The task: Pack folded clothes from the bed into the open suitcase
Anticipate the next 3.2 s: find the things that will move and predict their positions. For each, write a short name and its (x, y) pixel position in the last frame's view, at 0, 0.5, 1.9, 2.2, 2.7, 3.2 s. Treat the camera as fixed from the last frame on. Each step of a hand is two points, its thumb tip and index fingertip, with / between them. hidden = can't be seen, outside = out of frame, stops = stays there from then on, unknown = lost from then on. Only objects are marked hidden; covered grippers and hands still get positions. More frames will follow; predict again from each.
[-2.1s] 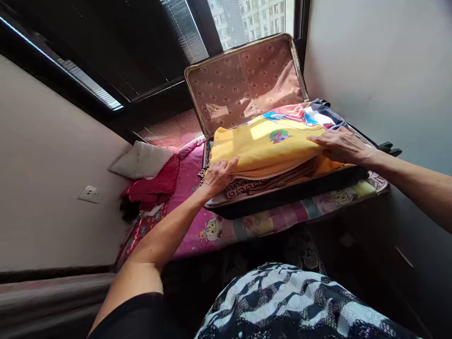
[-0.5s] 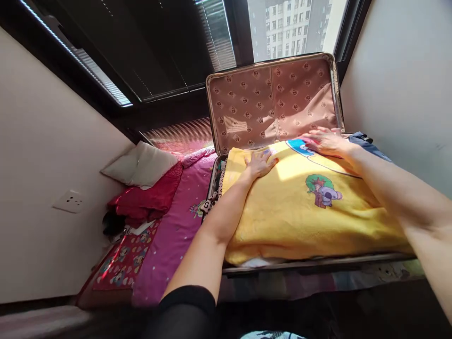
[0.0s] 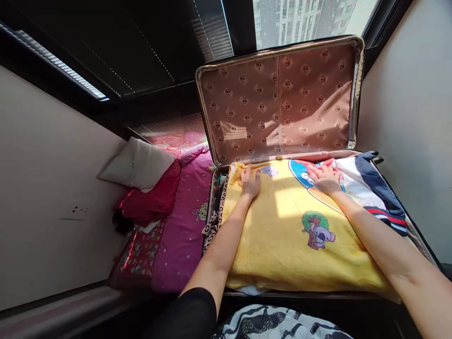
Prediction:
yellow cartoon blanket: (300, 226) (289, 224) (299, 216) (298, 210) (298, 210) (295, 216)
left hand: (261, 174)/(255, 167) (228, 178)/(223, 180) (280, 224)/(271, 202) (280, 222)/(271, 200) (283, 222)/(274, 201) (286, 223)/(276, 201)
right hand: (310, 173)/(309, 167) (309, 172)/(306, 167) (349, 195)/(345, 180) (351, 193)/(348, 179) (328, 289)/(326, 288) (309, 286)/(308, 293)

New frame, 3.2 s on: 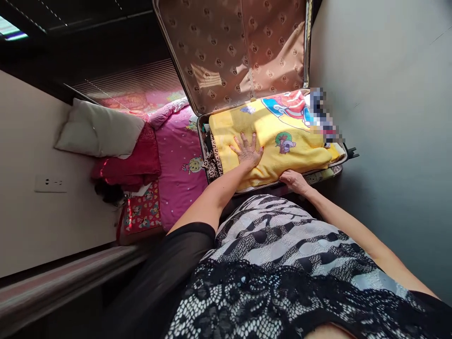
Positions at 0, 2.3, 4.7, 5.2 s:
tan luggage strap with buckle: hidden (275, 158) (272, 162) (273, 147)
tan luggage strap with buckle: hidden (244, 98) (257, 117) (258, 123)
left hand: (262, 148)/(253, 135) (244, 94)/(244, 92) (265, 120)/(260, 119) unknown
right hand: (281, 180)/(280, 184) (273, 139)/(274, 146) (271, 142)/(273, 147) (268, 129)/(271, 136)

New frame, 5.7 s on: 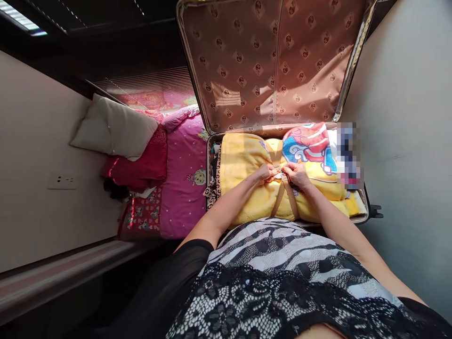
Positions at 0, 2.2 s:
right hand: (280, 168)/(284, 172) (281, 181)/(283, 184)

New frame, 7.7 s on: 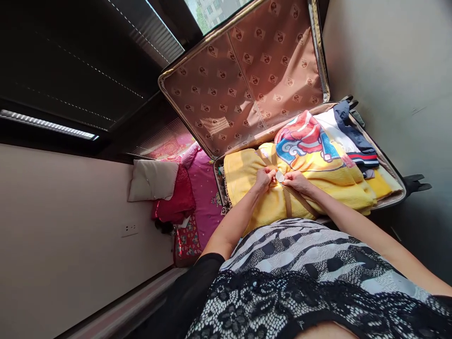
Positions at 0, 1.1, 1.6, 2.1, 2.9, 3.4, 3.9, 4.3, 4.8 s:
yellow cartoon blanket: (291, 171) (288, 175) (285, 174) (285, 178) (292, 179) (289, 188) (290, 183) (288, 183) (290, 179)
right hand: (280, 182)/(288, 184) (316, 187)/(317, 172) (351, 198)/(336, 179) (345, 191)/(339, 177) (322, 180)/(330, 165) (316, 136)/(319, 118) (292, 136)/(290, 129) (296, 130)/(296, 126) (314, 129)/(312, 122)

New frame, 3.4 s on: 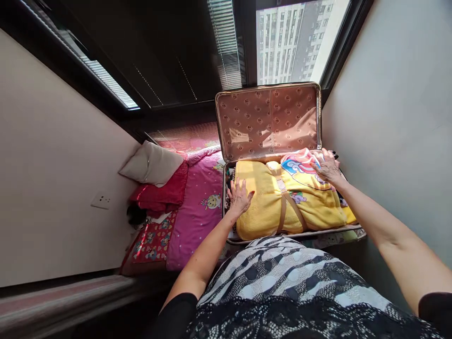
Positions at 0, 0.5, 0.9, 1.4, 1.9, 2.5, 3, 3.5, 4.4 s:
black suitcase with brown lining: (275, 155) (275, 155) (275, 155) (275, 155) (275, 155) (280, 149) (280, 150) (287, 145) (295, 194)
left hand: (253, 189)/(244, 180) (259, 193)/(255, 181) (256, 194)/(252, 183) (257, 195)/(253, 183) (255, 171)/(248, 165) (251, 176)/(245, 170) (252, 176)/(245, 169) (238, 159)/(239, 161) (233, 221)/(229, 222)
right hand: (312, 163)/(314, 153) (292, 162)/(291, 159) (296, 160)/(295, 159) (308, 165)/(306, 161) (303, 145)/(303, 142) (280, 96)/(289, 99) (279, 84)/(283, 87) (309, 90)/(310, 91) (328, 234)/(317, 220)

